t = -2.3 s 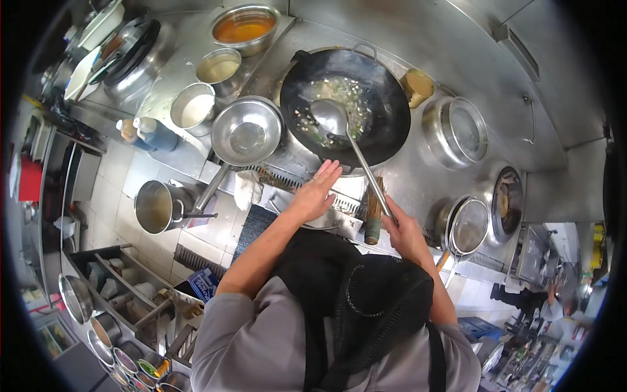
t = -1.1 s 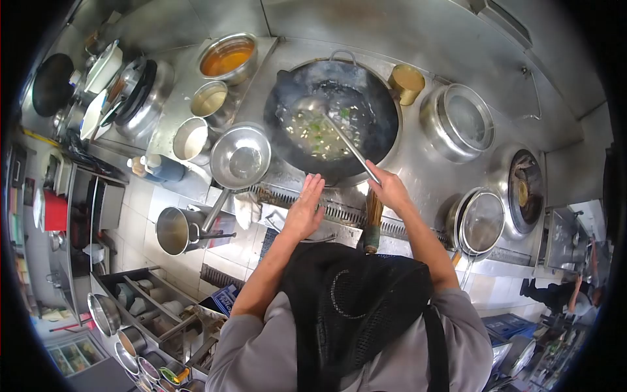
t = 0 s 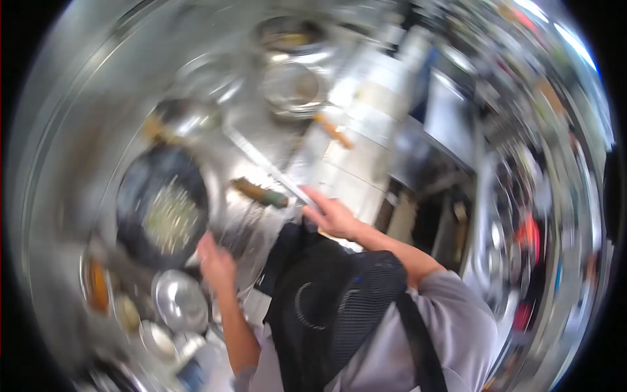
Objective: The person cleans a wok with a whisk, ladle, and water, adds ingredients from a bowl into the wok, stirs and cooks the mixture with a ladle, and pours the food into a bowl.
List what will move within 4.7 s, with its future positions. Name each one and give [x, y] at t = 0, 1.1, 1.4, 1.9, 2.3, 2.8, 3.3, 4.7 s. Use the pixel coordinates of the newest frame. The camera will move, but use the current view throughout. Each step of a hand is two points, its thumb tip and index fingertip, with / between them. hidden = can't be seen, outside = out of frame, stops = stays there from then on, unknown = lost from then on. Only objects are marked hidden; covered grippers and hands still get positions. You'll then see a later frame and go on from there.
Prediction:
long steel ladle with wooden handle: [240, 142] [514, 229] [514, 229] [521, 233] [477, 197] [237, 195] [193, 217] [163, 178]
left hand: [222, 252]/[209, 234] [384, 246]/[380, 240] [391, 242]/[388, 236] [383, 241]/[380, 236] [341, 253]/[338, 246] [267, 298]/[262, 290] [250, 324]/[241, 320] [266, 288]/[257, 287]
right hand: [306, 210]/[302, 186] [499, 248]/[505, 246] [502, 247]/[503, 244] [510, 252]/[510, 249] [493, 249]/[487, 237] [288, 224]/[278, 207] [225, 228]/[213, 211] [210, 172]/[188, 169]

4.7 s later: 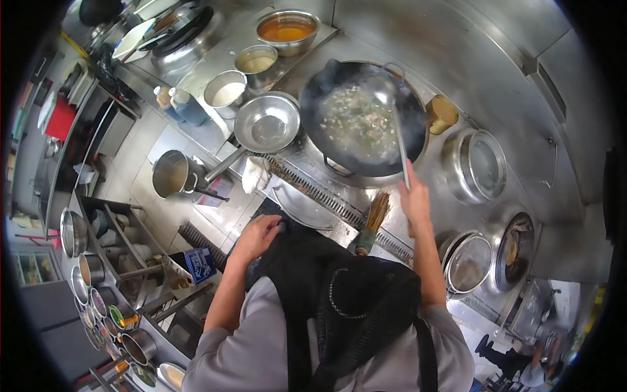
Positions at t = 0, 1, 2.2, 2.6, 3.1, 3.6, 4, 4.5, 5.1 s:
long steel ladle with wooden handle: [398, 125] [416, 217] [399, 223] stops
left hand: [278, 229]/[280, 219] [287, 203]/[288, 196] [182, 293]/[199, 305] [208, 359]/[241, 370] outside outside outside outside outside
right hand: [402, 182]/[408, 160] [388, 261]/[406, 248] [233, 360]/[237, 347] outside/[237, 377] outside unknown

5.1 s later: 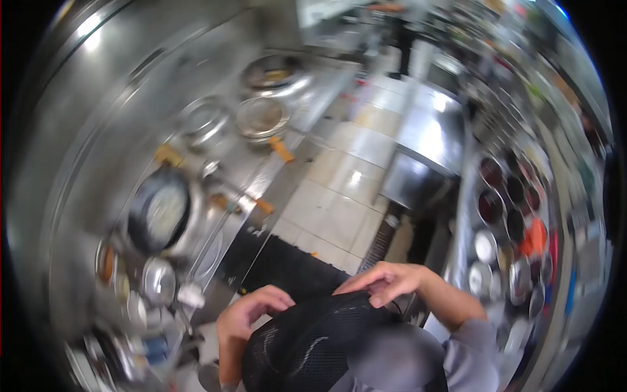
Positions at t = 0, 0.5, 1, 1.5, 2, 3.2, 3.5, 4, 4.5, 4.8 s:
left hand: [275, 327]/[281, 298] [277, 340]/[279, 333] [257, 353]/[263, 345] [230, 321]/[234, 314] [238, 298]/[241, 293] [296, 319]/[293, 316] [254, 324]/[250, 329] [188, 297]/[177, 296] [196, 290]/[190, 293] [178, 287]/[177, 285]
right hand: [372, 306]/[340, 294] [376, 280]/[374, 279] [352, 291]/[351, 288] [341, 315]/[341, 312] [337, 298]/[335, 297] [283, 205]/[286, 205] [276, 201]/[280, 201] [255, 217]/[245, 198] [258, 212]/[252, 194] [249, 201]/[250, 190]

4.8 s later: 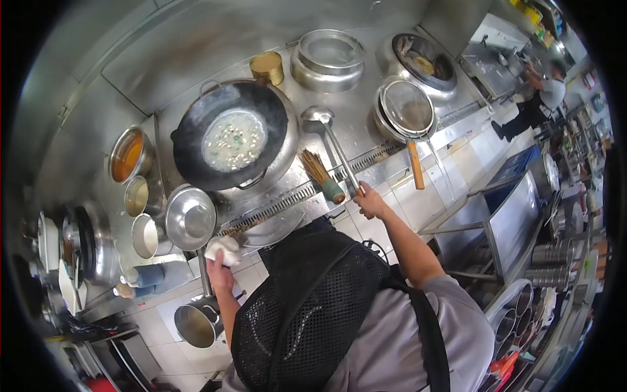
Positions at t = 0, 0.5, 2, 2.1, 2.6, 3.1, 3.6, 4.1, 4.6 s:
long steel ladle with wooden handle: [334, 143] [336, 150] [249, 131] [248, 141] [289, 129] [275, 126] [232, 135] [275, 146] [281, 145]
large black wok: [230, 135] [230, 135] [226, 136] [228, 137] [227, 136] [223, 139] [215, 141] stops
white cloth: [223, 250] [212, 256] [258, 182] [260, 181] [253, 184] [255, 186] [245, 217] [260, 188] [258, 185]
left hand: [219, 251]/[217, 244] [199, 254]/[205, 236] [244, 175]/[252, 175] [252, 176]/[254, 178] [247, 179]/[247, 182] [242, 181]/[243, 185] [216, 214]/[232, 207] [239, 183]/[248, 181] [246, 180]/[246, 178]
right hand: [356, 200]/[361, 184] [357, 197]/[363, 189] [281, 150]/[273, 135] [293, 155]/[280, 142] [358, 132]/[338, 120] [322, 150]/[315, 138] [268, 157]/[264, 145] [324, 168]/[308, 152] [326, 174]/[311, 156]

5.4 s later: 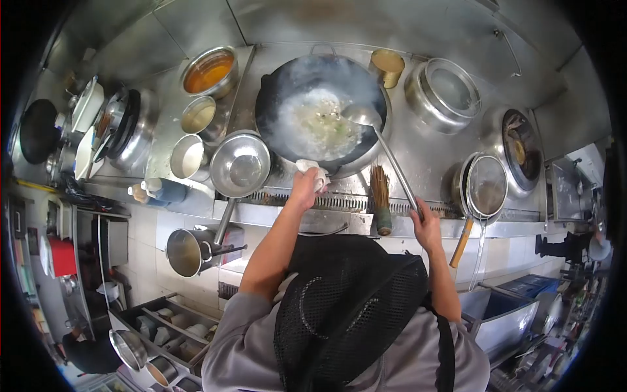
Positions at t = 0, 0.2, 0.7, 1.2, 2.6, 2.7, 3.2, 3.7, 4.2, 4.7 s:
long steel ladle with wooden handle: [384, 147] [393, 146] [429, 182] [423, 181] [337, 117] [333, 102] [329, 137] [375, 147] [360, 142] [352, 117]
right hand: [412, 213]/[417, 198] [412, 221]/[419, 207] [427, 241]/[437, 226] [422, 242]/[431, 223] [375, 169]/[376, 153] [367, 157]/[371, 141] [371, 176]/[367, 157] [430, 196]/[424, 173] [404, 192]/[401, 171] [392, 185]/[394, 165]

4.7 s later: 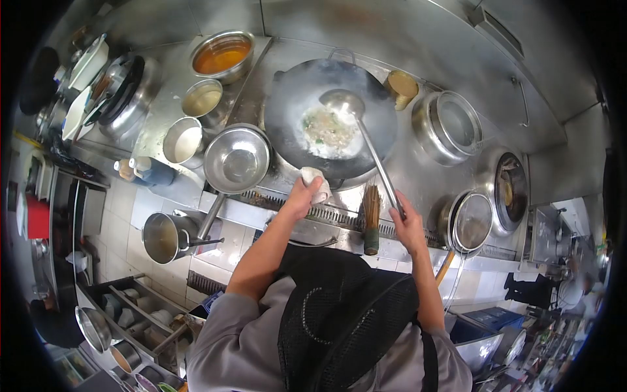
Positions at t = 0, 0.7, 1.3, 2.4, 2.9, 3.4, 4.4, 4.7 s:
long steel ladle with wooden handle: [366, 137] [423, 149] [407, 173] [388, 172] [373, 182] [426, 197] [358, 96] [342, 91]
large black wok: [330, 120] [334, 119] [334, 119] [334, 119] [334, 119] [334, 119] [318, 145] [310, 150]
white cloth: [315, 183] [311, 184] [274, 211] [280, 217] [266, 219] [312, 182] [281, 213] [273, 219]
left hand: [320, 177]/[318, 175] [312, 178]/[317, 178] [264, 198]/[285, 199] [272, 206]/[286, 205] [257, 208]/[272, 206] [304, 171]/[317, 174] [285, 211]/[287, 207] [277, 217]/[283, 212]
right hand: [392, 211]/[397, 193] [410, 234]/[419, 218] [402, 249]/[410, 234] [399, 234]/[402, 222] [420, 236]/[398, 233] [419, 243]/[424, 233] [386, 146]/[391, 121] [382, 153]/[384, 125]

